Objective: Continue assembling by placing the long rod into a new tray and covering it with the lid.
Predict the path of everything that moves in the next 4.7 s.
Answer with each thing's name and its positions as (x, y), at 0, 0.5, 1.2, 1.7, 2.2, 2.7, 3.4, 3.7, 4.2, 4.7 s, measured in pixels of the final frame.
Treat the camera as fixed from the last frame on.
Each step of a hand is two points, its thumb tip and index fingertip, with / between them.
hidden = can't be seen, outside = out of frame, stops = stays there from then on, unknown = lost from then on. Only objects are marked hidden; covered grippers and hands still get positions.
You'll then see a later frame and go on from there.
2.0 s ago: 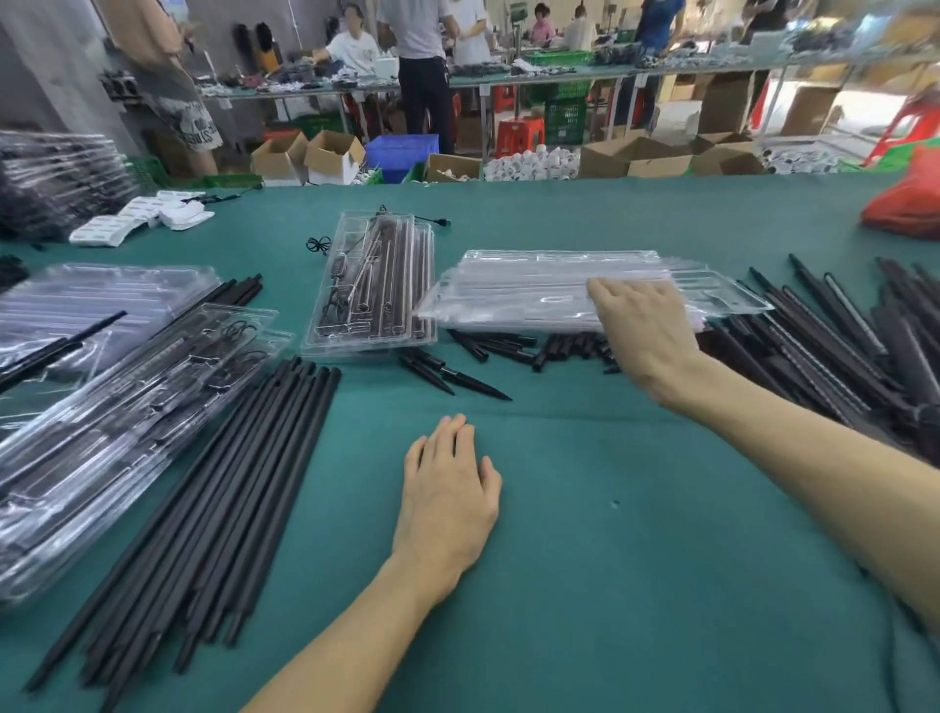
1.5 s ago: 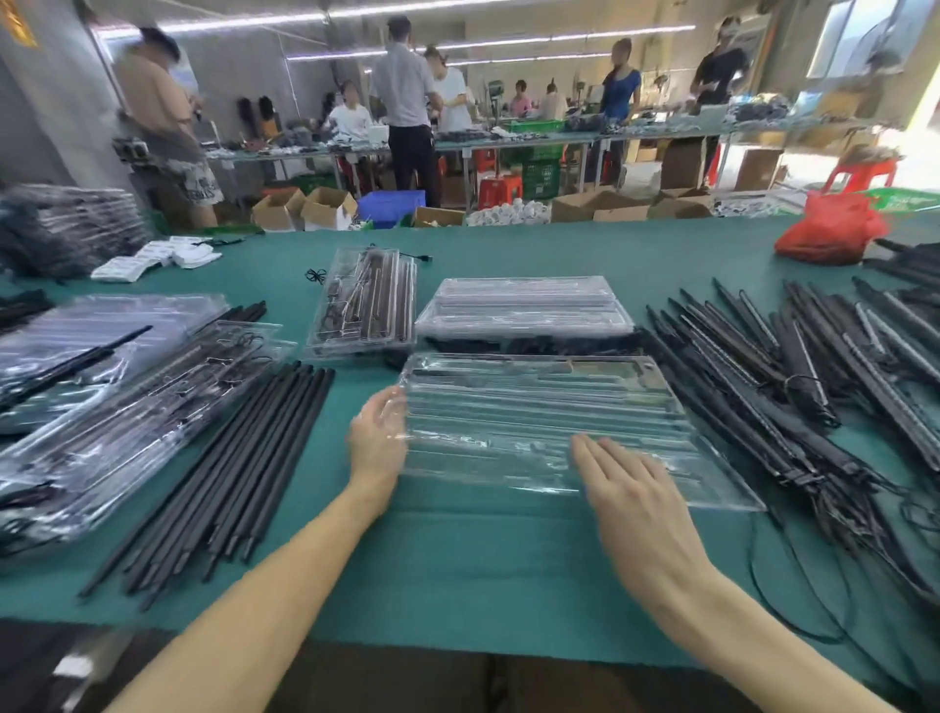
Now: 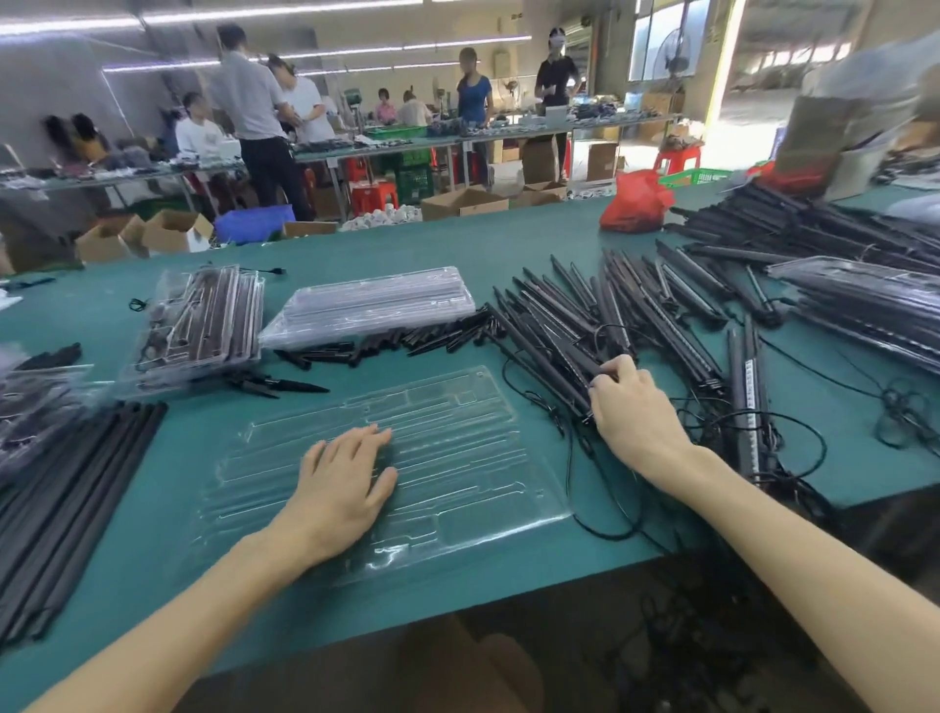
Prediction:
black corded light bar bundle: hidden hidden (658, 305) (612, 268) (625, 285) (607, 319) (614, 332) stops
black corded light bar bundle: hidden hidden hidden hidden hidden (695, 292) (680, 286) (669, 277) (695, 261) (630, 241)
left hand: (390, 463)/(387, 426) (490, 425)/(467, 394) stops
right hand: (601, 391)/(604, 396) (659, 360)/(640, 349) (684, 332)/(700, 350) (631, 275)/(625, 285) (628, 301)/(626, 317) (619, 349)/(639, 355) (649, 311)/(646, 303) (668, 288)/(657, 284) (706, 259)/(705, 250) (683, 256)/(661, 255)

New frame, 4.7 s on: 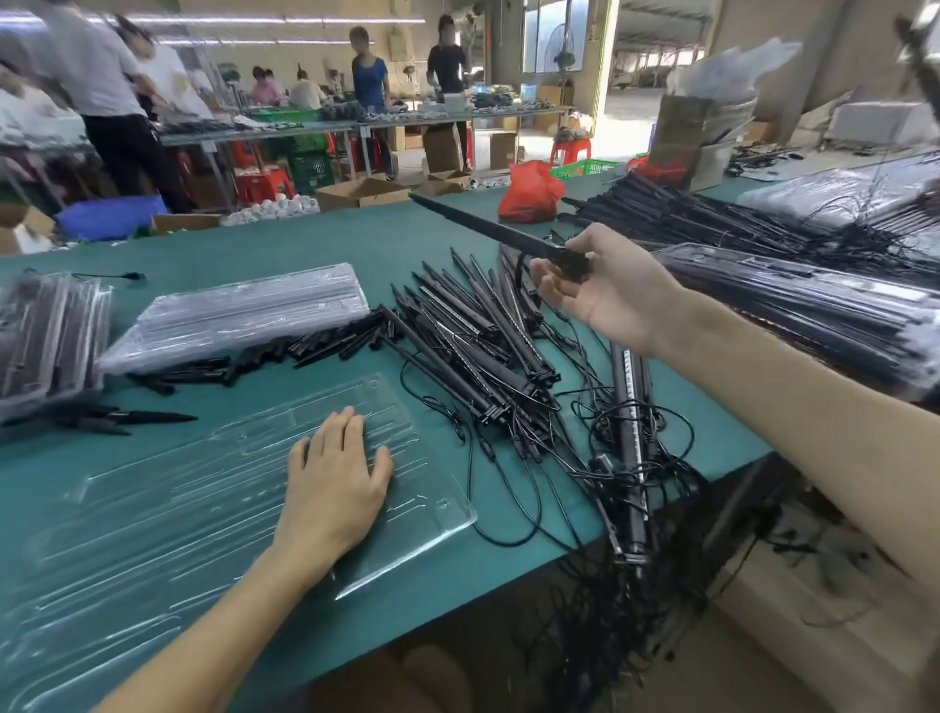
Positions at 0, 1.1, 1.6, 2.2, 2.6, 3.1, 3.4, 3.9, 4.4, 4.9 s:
black corded light bar bundle: (507, 237) (317, 465) (330, 477) (354, 453) (273, 384) (236, 459) (227, 452) (232, 427) (341, 394) (384, 424)
black corded LED bar bundle: (632, 419) (632, 419) (667, 465) (677, 470) (698, 478) (705, 486) (719, 509) stops
left hand: (383, 441)/(360, 410) (338, 474)/(347, 456) (426, 489)/(390, 431) (425, 470)/(449, 441) (358, 387)/(385, 356) (279, 454)/(314, 407) (267, 443)/(301, 393) (282, 408)/(300, 365) (419, 360)/(427, 316) (515, 398)/(494, 384)
right hand: (560, 251)/(542, 250) (615, 386)/(626, 361) (667, 395)/(658, 356) (657, 399)/(655, 387) (693, 408)/(659, 392) (673, 391)/(662, 392) (548, 400)/(564, 392) (477, 326)/(485, 324) (462, 331)/(467, 325) (513, 353)/(503, 352)

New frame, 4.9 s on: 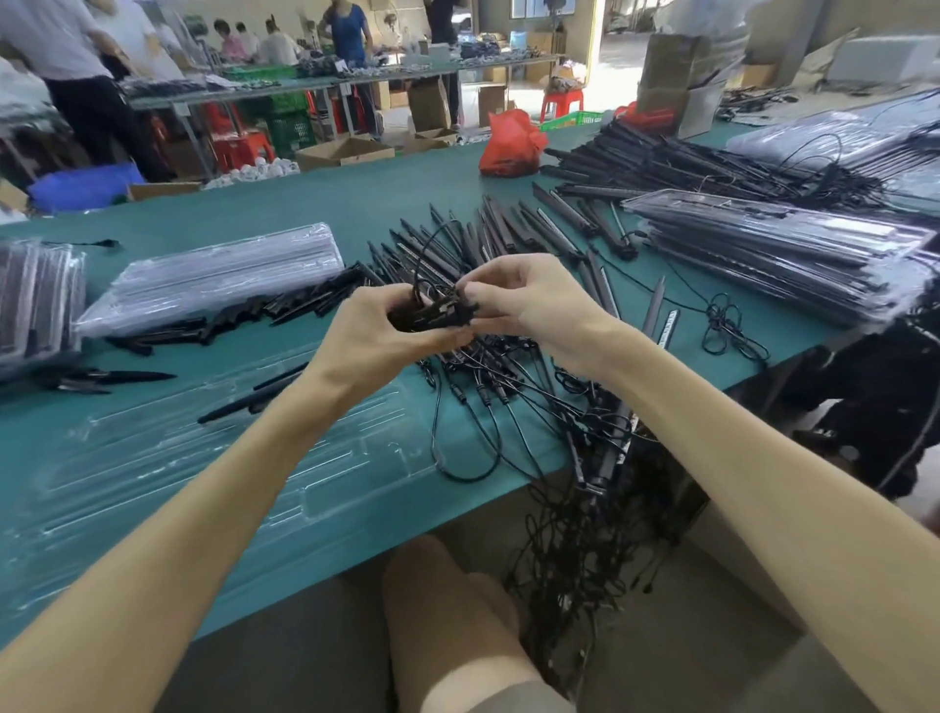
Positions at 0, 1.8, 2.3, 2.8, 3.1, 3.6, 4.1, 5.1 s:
black corded light bar bundle: (338, 359) (347, 357) (323, 356) (285, 339) (313, 362) (385, 371) (330, 368) (312, 360)
left hand: (470, 335)/(452, 323) (458, 310)/(454, 315) (412, 267)/(418, 319) (343, 228)/(358, 298) (404, 268)/(401, 335) (488, 301)/(476, 344) (434, 269)/(413, 323) (412, 270)/(399, 327)
right hand: (470, 293)/(462, 293) (382, 265)/(375, 260) (437, 262)/(436, 252) (528, 360)/(523, 376) (520, 301)/(510, 316) (442, 249)/(432, 264) (542, 354)/(581, 384) (479, 279)/(482, 306)

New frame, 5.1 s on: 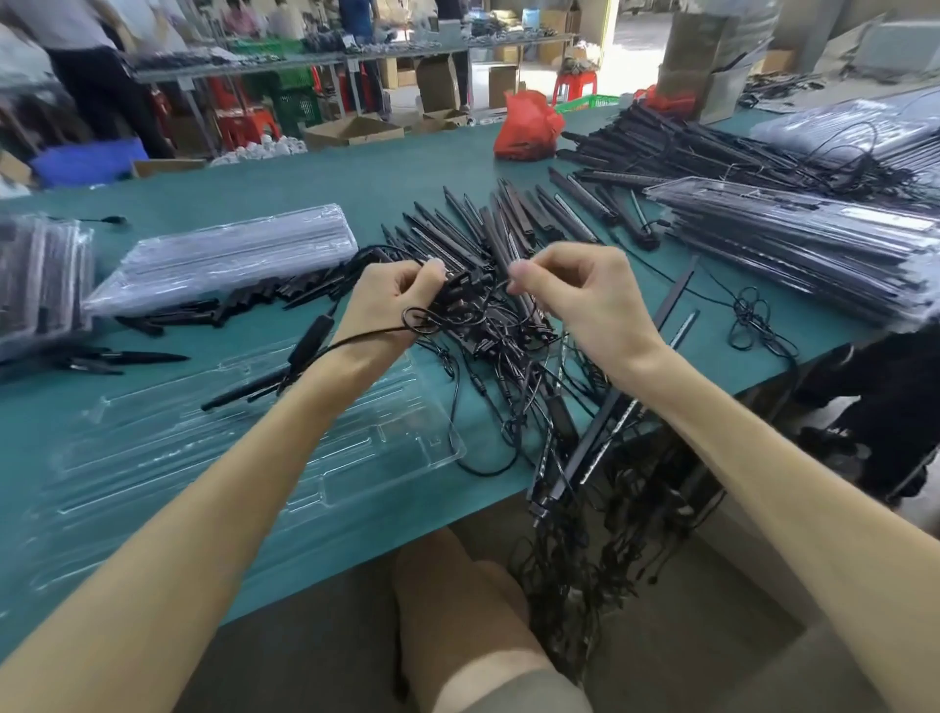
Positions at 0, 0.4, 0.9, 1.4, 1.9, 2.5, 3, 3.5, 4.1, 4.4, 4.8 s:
black corded light bar bundle: (338, 345) (306, 322) (266, 292) (307, 240) (320, 294) (351, 280) (379, 284) (521, 122) (498, 106) (399, 237) (357, 168)
left hand: (441, 254)/(425, 313) (380, 219)/(385, 283) (312, 180)/(314, 254) (394, 146)/(390, 219) (388, 190)/(373, 248) (462, 264)/(430, 313) (478, 302)/(460, 328) (394, 305)/(426, 277) (401, 311)/(428, 338) (410, 288)/(419, 284) (402, 220)/(419, 216)
right hand: (514, 265)/(514, 293) (519, 233)/(514, 261) (576, 285)/(568, 304) (495, 312)/(481, 346) (511, 198)/(491, 241) (465, 240)/(459, 285) (433, 289)/(420, 326) (531, 128)/(508, 144) (494, 148)/(485, 158) (401, 267)/(402, 266) (401, 262)/(393, 207)

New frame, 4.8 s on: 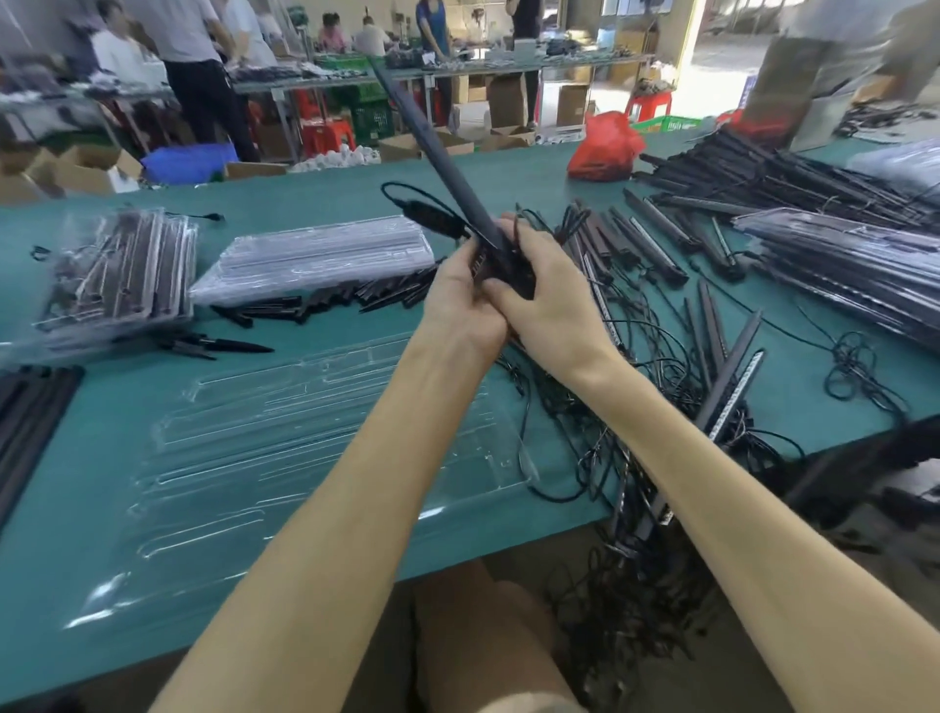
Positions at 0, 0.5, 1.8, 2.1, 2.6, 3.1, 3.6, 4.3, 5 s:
black corded light bar bundle: (458, 188) (475, 315) (491, 338) stops
long black rod: hidden hidden outside outside outside outside (83, 473) (240, 390) (203, 401)
left hand: (494, 240)/(514, 238) (461, 362)/(483, 341) (342, 437)/(344, 388) (238, 407)/(260, 385) (27, 478)/(15, 458) (22, 469)/outside (93, 389)/(99, 420) (194, 409)/(181, 408) (315, 410)/(318, 408)
right hand: (493, 281)/(489, 227) (512, 383)/(515, 324) (364, 438)/(372, 388) (369, 430)/(369, 383) (376, 428)/(374, 382) (376, 425)/(373, 377) (374, 422)/(372, 377) (374, 422)/(371, 378) (358, 419)/(366, 373)

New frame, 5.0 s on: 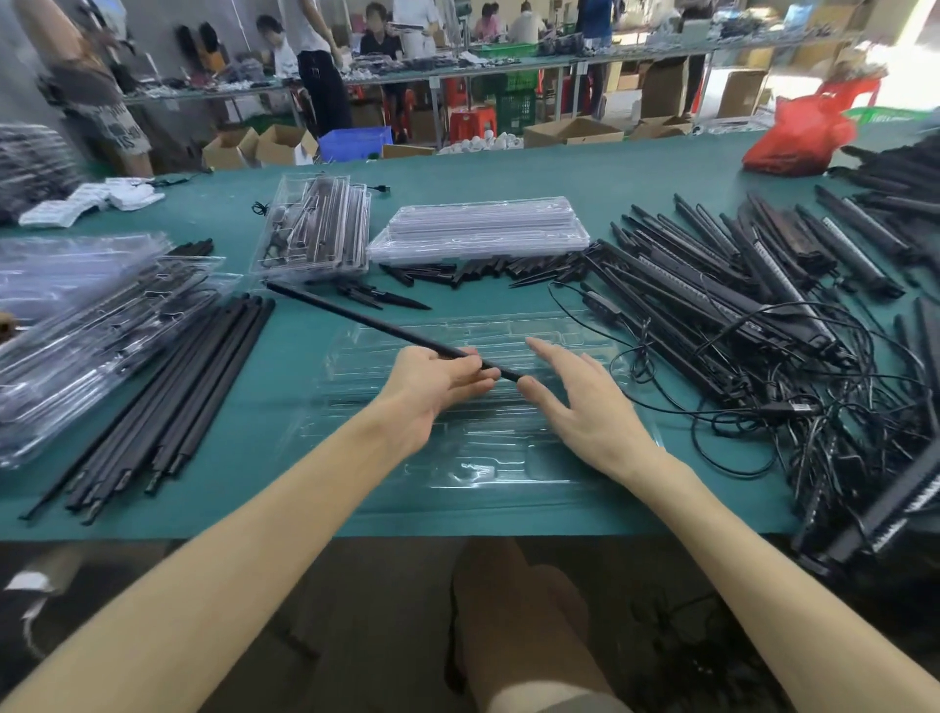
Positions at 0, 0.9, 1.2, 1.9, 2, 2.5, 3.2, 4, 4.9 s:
long black rod: (404, 334) (452, 373) (450, 369) (455, 402) (457, 400) (464, 401) stops
left hand: (479, 364)/(479, 363) (421, 370)/(436, 356) (402, 377)/(428, 362) (440, 396)/(444, 396) (441, 394)/(444, 394) (450, 383)/(449, 386) (447, 397)/(443, 399) (441, 399)/(443, 393) (434, 399)/(442, 392)
right hand: (522, 378)/(529, 338) (557, 384)/(543, 378) (536, 380)/(546, 355) (554, 383)/(552, 386) (553, 385)/(552, 389) (541, 375)/(554, 396) (621, 345)/(640, 337) (550, 350)/(534, 337) (657, 357)/(703, 329)

